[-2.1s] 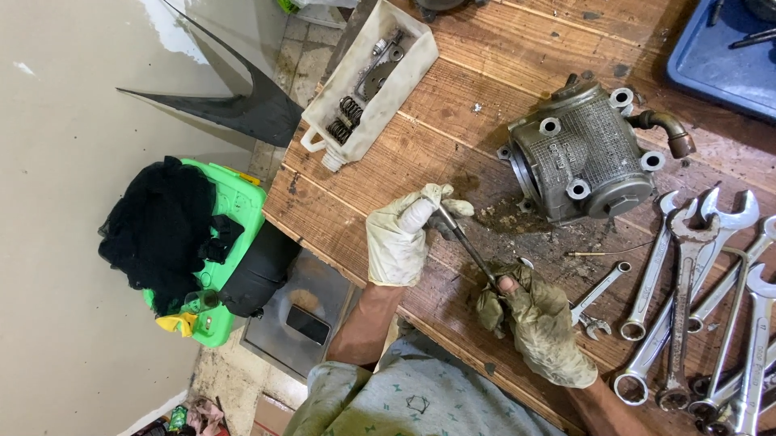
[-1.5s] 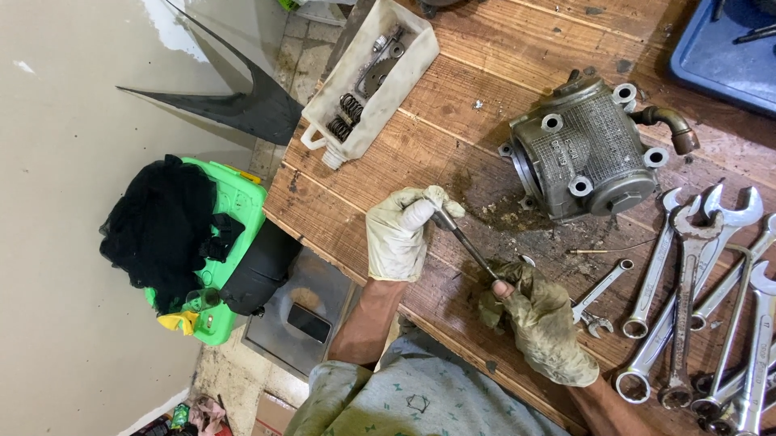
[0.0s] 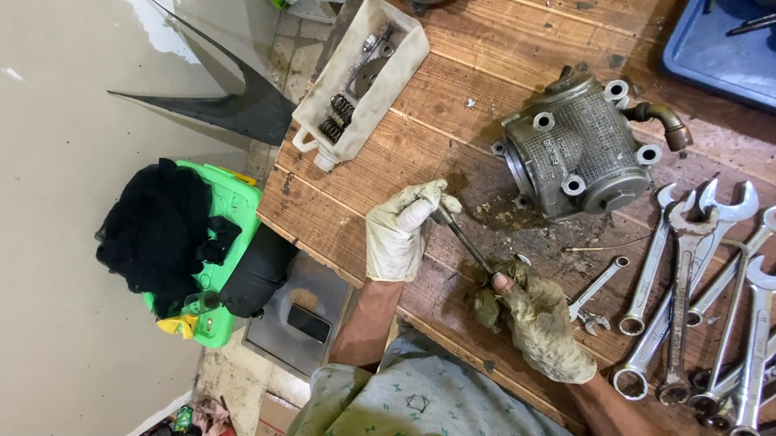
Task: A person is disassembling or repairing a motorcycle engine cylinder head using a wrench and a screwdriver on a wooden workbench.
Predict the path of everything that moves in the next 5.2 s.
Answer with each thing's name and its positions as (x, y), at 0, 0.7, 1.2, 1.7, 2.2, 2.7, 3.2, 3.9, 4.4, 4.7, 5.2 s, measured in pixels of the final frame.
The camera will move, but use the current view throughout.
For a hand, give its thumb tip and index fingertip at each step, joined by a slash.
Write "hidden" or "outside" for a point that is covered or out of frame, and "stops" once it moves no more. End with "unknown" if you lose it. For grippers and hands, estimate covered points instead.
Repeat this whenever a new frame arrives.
long thin dark metal rod tool: (474, 251) (476, 250) (472, 257) (468, 257) (469, 259) (477, 258) (473, 260) (469, 248) (451, 257) (456, 272) (460, 270)
short steel rocker shaft pin: (444, 213) (443, 208) (438, 220) (438, 225) (441, 227) (451, 222) (440, 216) (426, 194) (670, 64) (766, 24) outside
left hand: (433, 199)/(441, 189) (430, 198)/(441, 185) (430, 210)/(438, 201) (428, 214)/(437, 209) (441, 210)/(428, 173) (449, 216)/(447, 177) (453, 220)/(448, 188) (442, 197)/(437, 166) (729, 94)/(725, 52) (775, 59)/(755, 52) outside/(765, 53)
right hand: (495, 280)/(507, 312) (495, 280)/(501, 311) (489, 285)/(491, 280) (498, 292)/(517, 317) (485, 282)/(474, 283) (491, 282)/(481, 308) (488, 284)/(479, 313) (481, 278)/(487, 281) (488, 279)/(485, 275) (474, 293)/(472, 284) (480, 287)/(482, 295)

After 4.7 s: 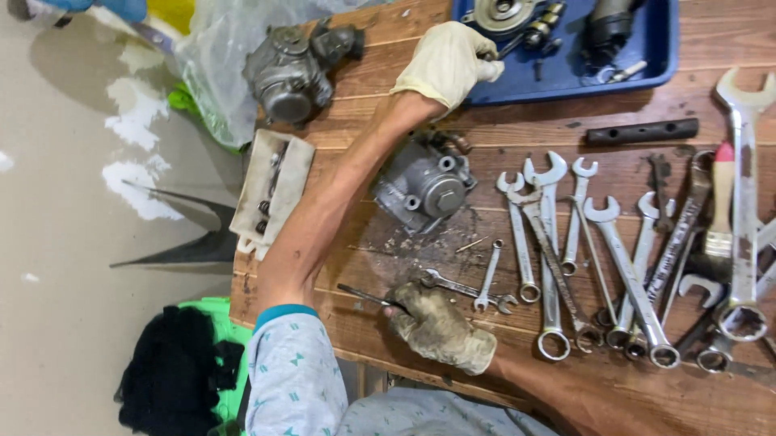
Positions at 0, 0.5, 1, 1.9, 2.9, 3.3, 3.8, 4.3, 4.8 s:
long thin dark metal rod tool: (370, 297) (369, 293) (365, 292) (364, 293) (362, 294) (367, 296) (367, 287) (403, 245) (405, 253)
grey cylinder head with bent pipe: (424, 184) (424, 184) (424, 184) (424, 184) (417, 185) (393, 170) (386, 173) stops
short steel rocker shaft pin: (487, 55) (523, 72) (516, 65) (516, 65) (516, 65) (516, 65) (516, 65) (516, 65) hidden
left hand: (498, 72)/(488, 72) (526, 67)/(501, 69) (442, 128)/(447, 108) (413, 184)/(426, 109) (415, 229)/(397, 135) (413, 199)/(341, 144) (297, 173)/(283, 149) (342, 234)/(337, 222) (410, 232)/(410, 228)
right hand: (389, 308)/(389, 302) (390, 302)/(396, 308) (385, 302)/(392, 309) (386, 301)/(386, 300) (384, 302)/(392, 311) (384, 300)/(385, 302) (389, 303)/(393, 294) (416, 269)/(417, 268) (404, 252)/(409, 243)

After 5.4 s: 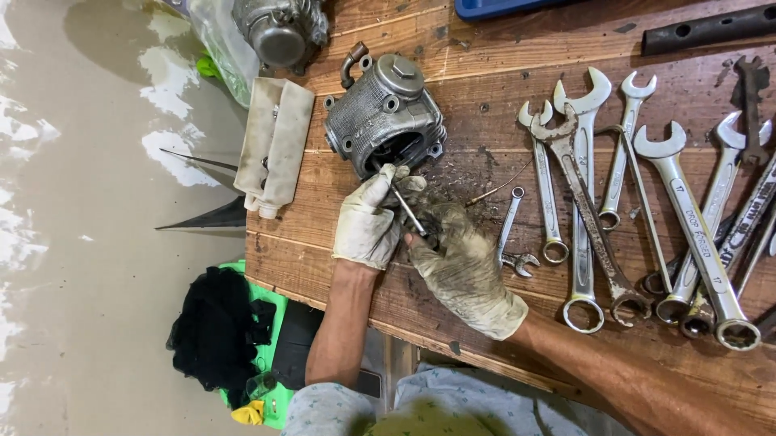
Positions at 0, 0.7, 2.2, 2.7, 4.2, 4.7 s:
long thin dark metal rod tool: (406, 207) (396, 197) (394, 202) (393, 199) (387, 197) (388, 190)
left hand: (393, 172)/(403, 170) (381, 170)/(401, 164) (391, 171)/(402, 173) (395, 175)/(400, 176) (374, 186)/(388, 189) (364, 106)/(348, 78)
right hand: (420, 225)/(432, 209) (389, 212)/(406, 205) (386, 221)/(396, 221) (393, 215)/(403, 245) (388, 209)/(395, 210) (397, 206)/(422, 240)

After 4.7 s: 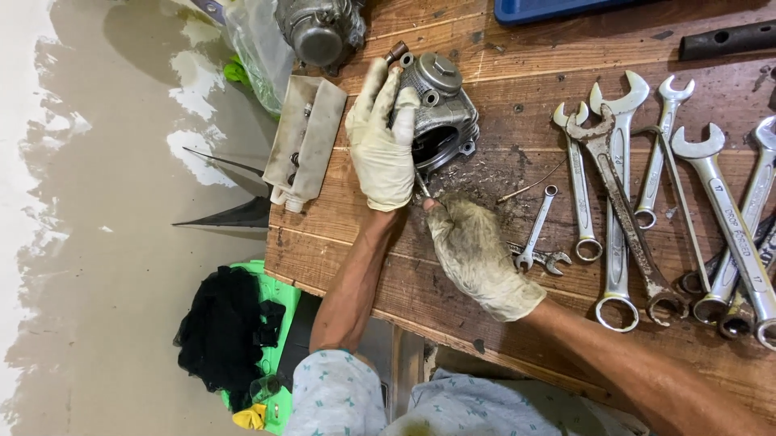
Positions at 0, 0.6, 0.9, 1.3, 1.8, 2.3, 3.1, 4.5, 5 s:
long thin dark metal rod tool: (422, 184) (422, 185) (420, 189) (414, 188) (399, 194) (403, 192) (433, 234) (460, 248) (443, 248)
grey cylinder head with bent pipe: (427, 115) (426, 116) (428, 115) (429, 116) (428, 118) (423, 119) (411, 122) stops
short steel rocker shaft pin: hidden hidden hidden hidden hidden hidden (415, 176) (429, 196) (419, 189)
left hand: (408, 99)/(395, 71) (396, 97)/(391, 77) (400, 100)/(391, 82) (391, 107)/(400, 100) (376, 103)/(397, 78) (348, 105)/(388, 77) (335, 116)/(374, 77) (416, 185)/(423, 189) (416, 183)/(421, 187)
right hand: (430, 200)/(454, 234) (432, 202)/(456, 238) (428, 210)/(450, 240) (422, 210)/(446, 247) (401, 219)/(414, 257) (407, 227)/(419, 264) (443, 292)/(436, 291) (534, 319)/(513, 300) (469, 298)/(472, 280)

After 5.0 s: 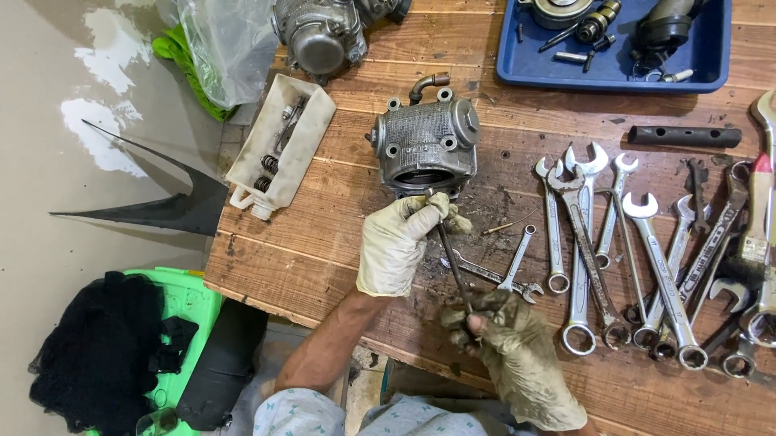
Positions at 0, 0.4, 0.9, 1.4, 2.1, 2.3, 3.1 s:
long thin dark metal rod tool: (455, 269) (452, 264) (449, 265) (449, 265) (451, 269) (452, 270) (497, 310)
short steel rocker shaft pin: (435, 210) (435, 210) (432, 209) (435, 211) (440, 216) (442, 216) (534, 65)
left hand: (443, 204)/(446, 209) (444, 201)/(450, 201) (442, 205)/(446, 204) (447, 208)/(449, 209) (453, 213)/(457, 217) (455, 213)/(458, 216) (553, 78)/(518, 111)
right hand: (471, 319)/(469, 302) (489, 320)/(473, 316) (465, 308)/(459, 327) (464, 303)/(474, 320) (446, 314)/(459, 324) (457, 310)/(438, 289) (514, 347)/(524, 324)

